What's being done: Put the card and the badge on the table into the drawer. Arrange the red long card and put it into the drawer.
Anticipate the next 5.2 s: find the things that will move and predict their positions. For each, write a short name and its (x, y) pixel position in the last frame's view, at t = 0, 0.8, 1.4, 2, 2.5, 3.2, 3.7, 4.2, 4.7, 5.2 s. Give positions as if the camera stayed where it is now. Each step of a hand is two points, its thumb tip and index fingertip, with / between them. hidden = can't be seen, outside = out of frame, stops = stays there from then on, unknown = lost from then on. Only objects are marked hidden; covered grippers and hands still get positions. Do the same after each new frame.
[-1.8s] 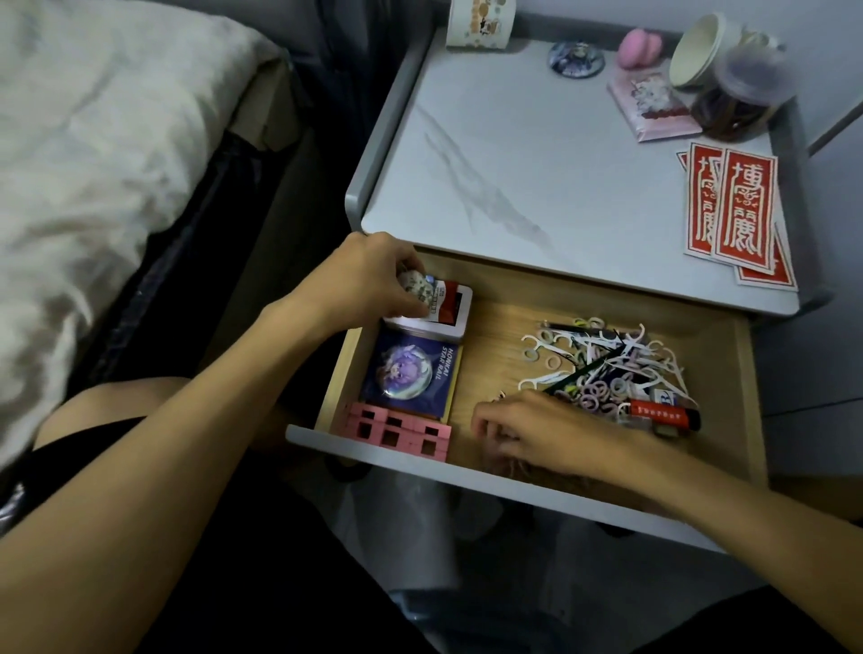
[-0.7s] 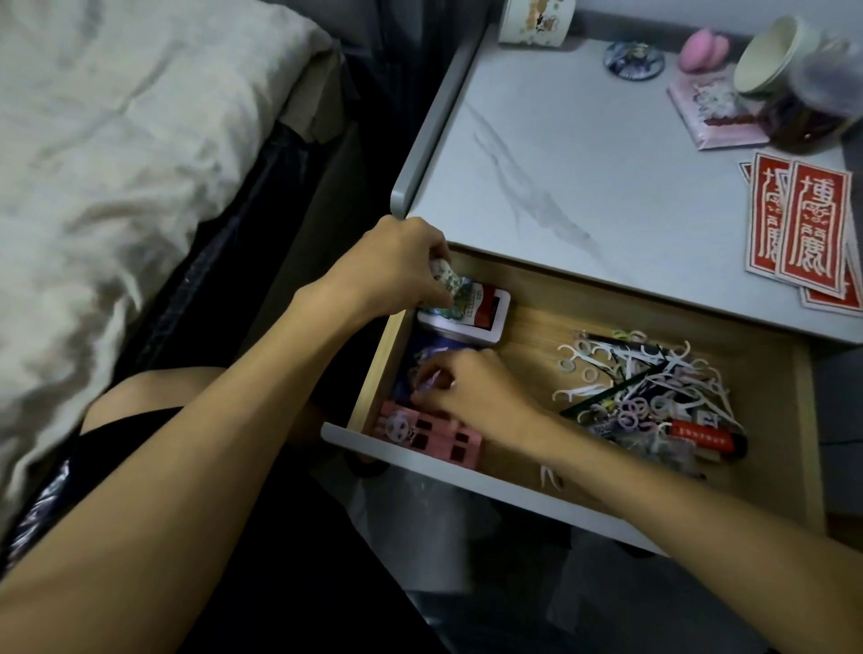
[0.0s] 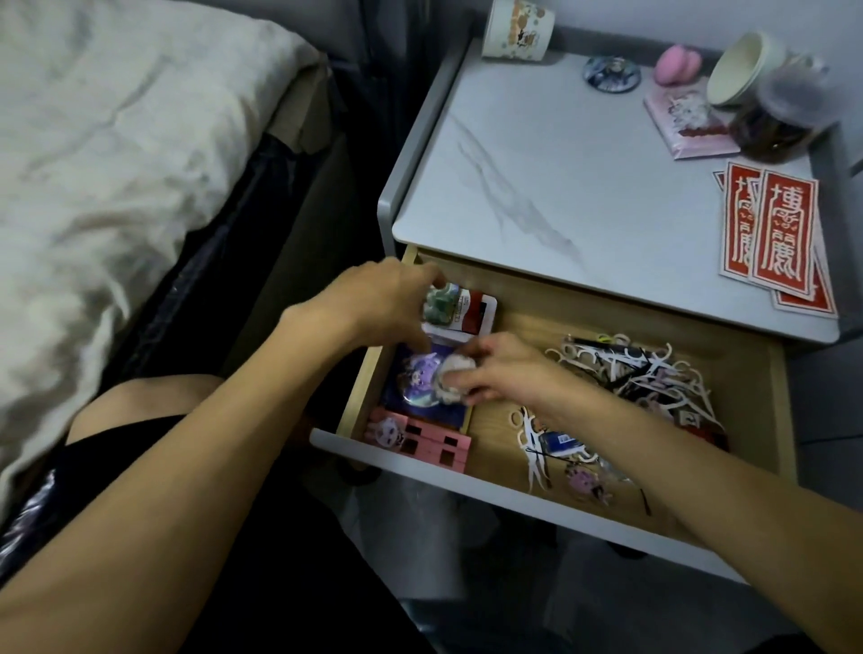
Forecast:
white round badge: (454, 378) (427, 443) stops
stack of long red cards: (777, 235) (777, 235) (777, 235) (777, 235) (777, 235) (648, 256) (573, 243) (585, 239) (603, 236) (601, 244)
left hand: (434, 344)/(443, 282) (422, 296)/(411, 284) (531, 390)/(523, 369) (578, 434)/(590, 418) (558, 356)/(578, 359) (571, 274)/(590, 275) (577, 226)/(605, 236) (589, 211)/(583, 224) (577, 233)/(570, 238) (589, 235)/(588, 242)
right hand: (445, 383)/(445, 362) (418, 444)/(412, 423) (576, 388)/(576, 384) (589, 407)/(575, 398) (716, 263)/(734, 212) (638, 331)/(677, 229) (587, 308)/(595, 215) (596, 257)/(618, 217) (644, 246)/(634, 243) (634, 250)/(613, 253)

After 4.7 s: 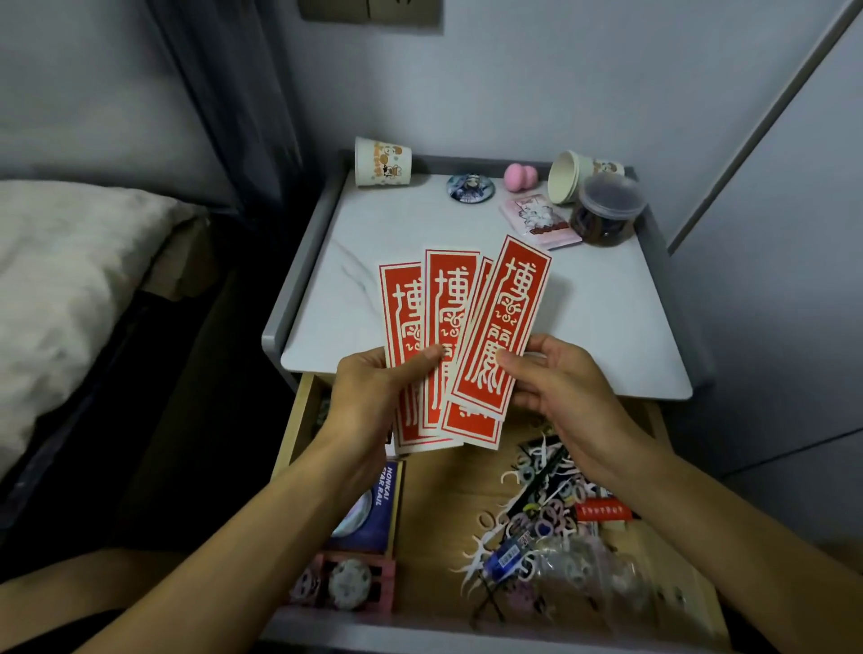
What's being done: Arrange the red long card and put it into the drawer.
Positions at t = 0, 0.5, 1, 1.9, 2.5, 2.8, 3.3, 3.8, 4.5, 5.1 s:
stack of long red cards: (461, 348) (461, 355) (464, 355) (464, 357) (468, 389) (456, 374) (462, 352) (463, 389) (449, 387) (475, 381)
left hand: (438, 349)/(438, 349) (447, 350)/(453, 352) (434, 346)/(449, 351) (438, 342)/(447, 339) (427, 352)/(446, 368) (424, 361)/(432, 363) (453, 364)/(458, 356) (451, 351)/(486, 387) (453, 353)/(478, 359) (499, 422)/(512, 393)
right hand: (499, 351)/(495, 345) (492, 354)/(479, 356) (507, 341)/(499, 339) (506, 341)/(500, 330) (509, 364)/(494, 353) (549, 309)/(545, 297) (533, 319)/(522, 316) (489, 347)/(484, 343) (444, 390)/(454, 338) (468, 345)/(498, 276)

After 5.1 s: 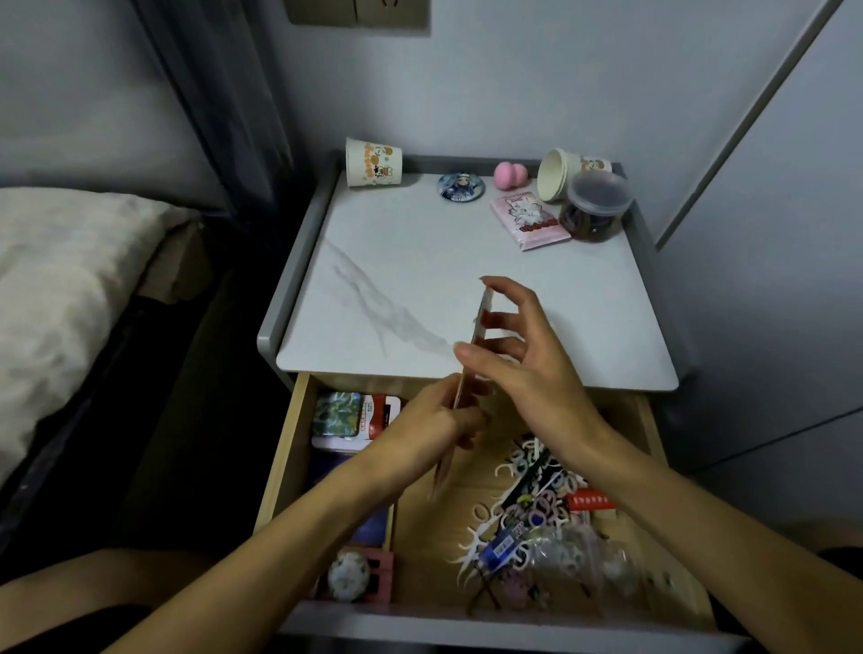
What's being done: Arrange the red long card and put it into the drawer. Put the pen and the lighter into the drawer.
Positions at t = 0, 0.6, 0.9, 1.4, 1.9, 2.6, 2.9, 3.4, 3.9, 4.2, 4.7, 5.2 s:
stack of long red cards: (464, 378) (473, 361) (471, 364) (493, 373) (464, 392) (413, 530) (399, 496) (422, 508) stops
dark green pencil: (529, 477) (529, 477) (529, 477) (529, 477) (529, 477) (529, 477) (529, 477) (529, 477) (529, 477) (517, 488) (479, 462) (481, 470)
left hand: (490, 416)/(503, 388) (483, 393)/(480, 380) (486, 397)/(483, 382) (450, 331)/(486, 372) (444, 361)/(461, 385) (323, 421)/(305, 401) (335, 413)/(316, 406) (345, 415)/(329, 402) (464, 464)/(454, 450) (490, 449)/(488, 444) (453, 458)/(453, 470) (465, 457)/(464, 467)
right hand: (457, 343)/(485, 275) (455, 359)/(491, 277) (462, 356)/(501, 273) (511, 310)/(522, 261) (485, 341)/(485, 305) (445, 478)/(446, 490) (432, 468)/(435, 481) (463, 455)/(465, 460) (569, 453)/(552, 455) (539, 449)/(530, 441) (553, 464)/(529, 459) (559, 467)/(528, 441)

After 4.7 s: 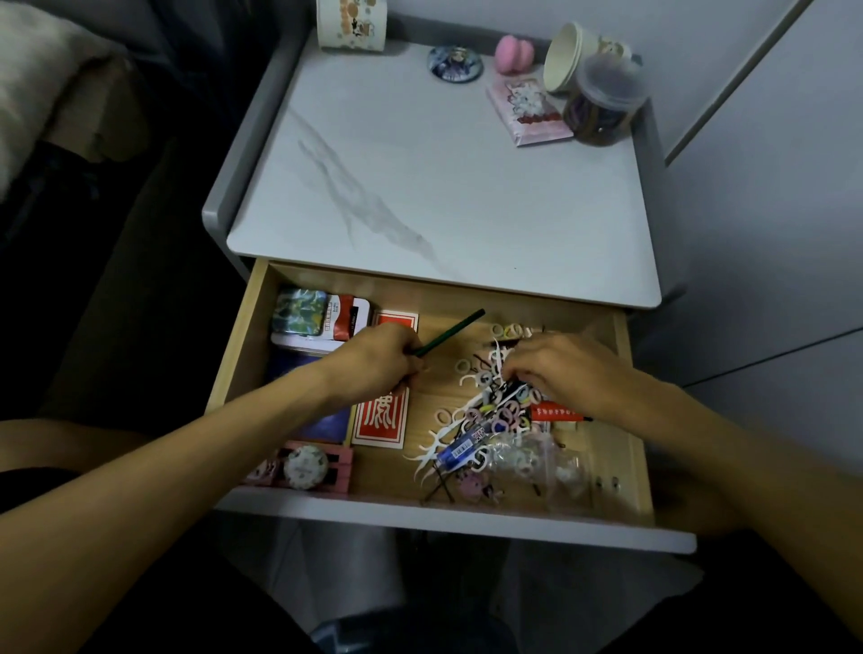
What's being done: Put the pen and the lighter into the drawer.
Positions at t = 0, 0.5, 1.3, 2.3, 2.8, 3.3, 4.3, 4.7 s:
dark green pencil: (445, 334) (447, 339) (448, 322) (430, 385) (411, 336) (369, 363) (408, 316) (565, 225)
clear pen with black core: hidden hidden (528, 341) (523, 324) (520, 312) (422, 297) (408, 320) (410, 310)
pen with dark blue cap: hidden hidden (540, 353) (536, 329) (534, 313) (517, 297) (455, 317) (442, 311)
left hand: (421, 361)/(419, 372) (433, 361)/(431, 370) (446, 347)/(445, 362) (450, 409)/(452, 410) (426, 338)/(434, 363) (395, 296)/(431, 325) (455, 299)/(443, 332) (438, 317)/(418, 339)
right hand: (522, 375)/(498, 369) (527, 380)/(500, 353) (544, 347)/(522, 336) (509, 340)/(484, 324) (509, 310)/(509, 301) (473, 292)/(469, 286) (446, 269)/(426, 269) (637, 167)/(604, 167)

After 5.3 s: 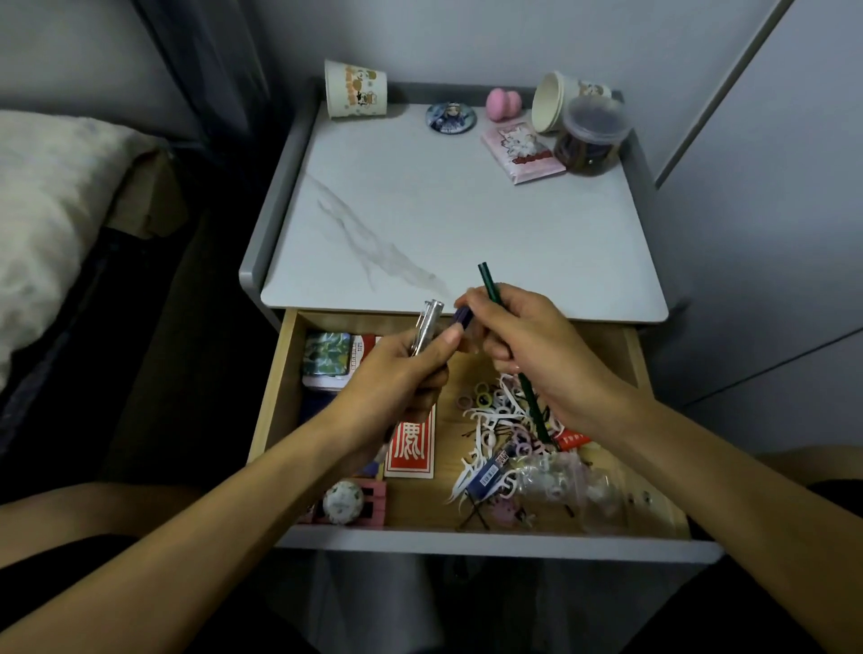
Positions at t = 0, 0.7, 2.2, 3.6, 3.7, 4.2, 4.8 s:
dark green pencil: (515, 356) (418, 377) (387, 428) stops
clear pen with black core: (421, 337) (326, 314) (356, 330) (395, 409) stops
pen with dark blue cap: (456, 328) (334, 301) (304, 306) (306, 309) (322, 318) (406, 386) (399, 381)
left hand: (458, 329)/(465, 357) (370, 287)/(382, 313) (334, 283)/(357, 286) (310, 274)/(325, 285) (339, 285)/(345, 296) (360, 329)/(339, 343) (340, 343)/(316, 344)
right hand: (472, 292)/(455, 310) (420, 389)/(406, 402) (360, 345)/(357, 353) (391, 384)/(407, 394) (392, 357)/(391, 363) (405, 394)/(406, 360) (412, 376)/(404, 357)

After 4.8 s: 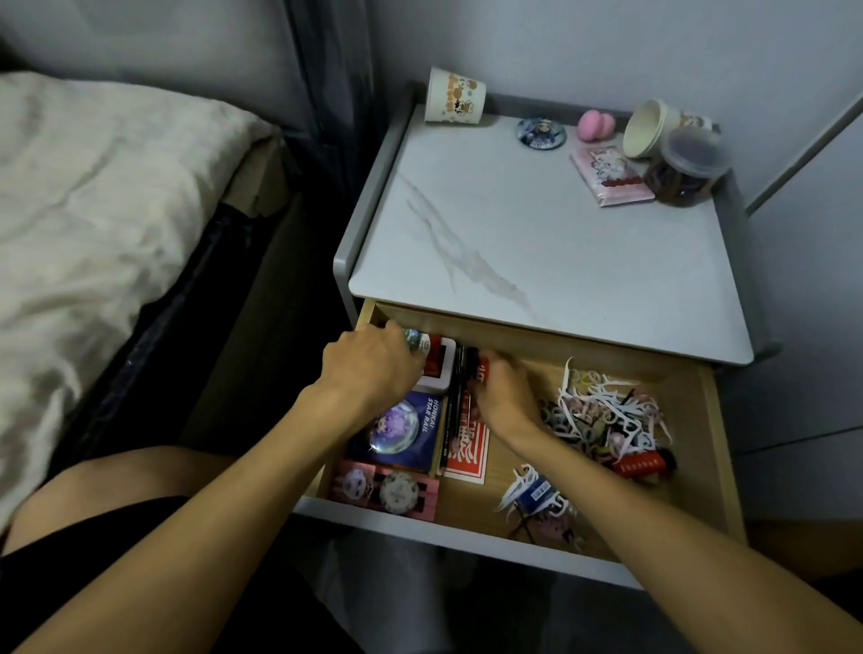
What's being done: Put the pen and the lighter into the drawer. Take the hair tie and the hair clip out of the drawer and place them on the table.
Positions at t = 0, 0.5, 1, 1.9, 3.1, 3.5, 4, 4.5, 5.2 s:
red lighter: (645, 463) (645, 463) (645, 463) (643, 441) (676, 313) (597, 231) (598, 208) (581, 234) (581, 234)
blue lighter: (537, 494) (537, 494) (537, 494) hidden (530, 318) (466, 217) (460, 174) (449, 169) (476, 166)
white floss picks tangled with a hair tie: hidden hidden hidden hidden (526, 361) (454, 253) (462, 224) stops
bunch of black hair pins: hidden hidden hidden hidden (604, 300) (536, 218) (534, 201) (536, 206) hidden
yellow hair tie: hidden hidden hidden hidden (588, 308) (540, 235) (534, 229) (534, 229) hidden
left hand: (421, 339)/(394, 337) (434, 340)/(406, 335) (540, 501)/(538, 418) (549, 466)/(554, 449) (530, 358)/(538, 357) (457, 237)/(453, 245) (458, 186)/(445, 197) (449, 165)/(431, 188) (468, 160)/(457, 163)
right hand: (473, 381)/(467, 361) (474, 380)/(469, 360) (637, 488)/(588, 412) (631, 457)/(598, 420) (603, 316)/(610, 311) (543, 240)/(561, 238) (550, 204)/(571, 214) (551, 199)/(564, 192) (489, 214)/(492, 211)

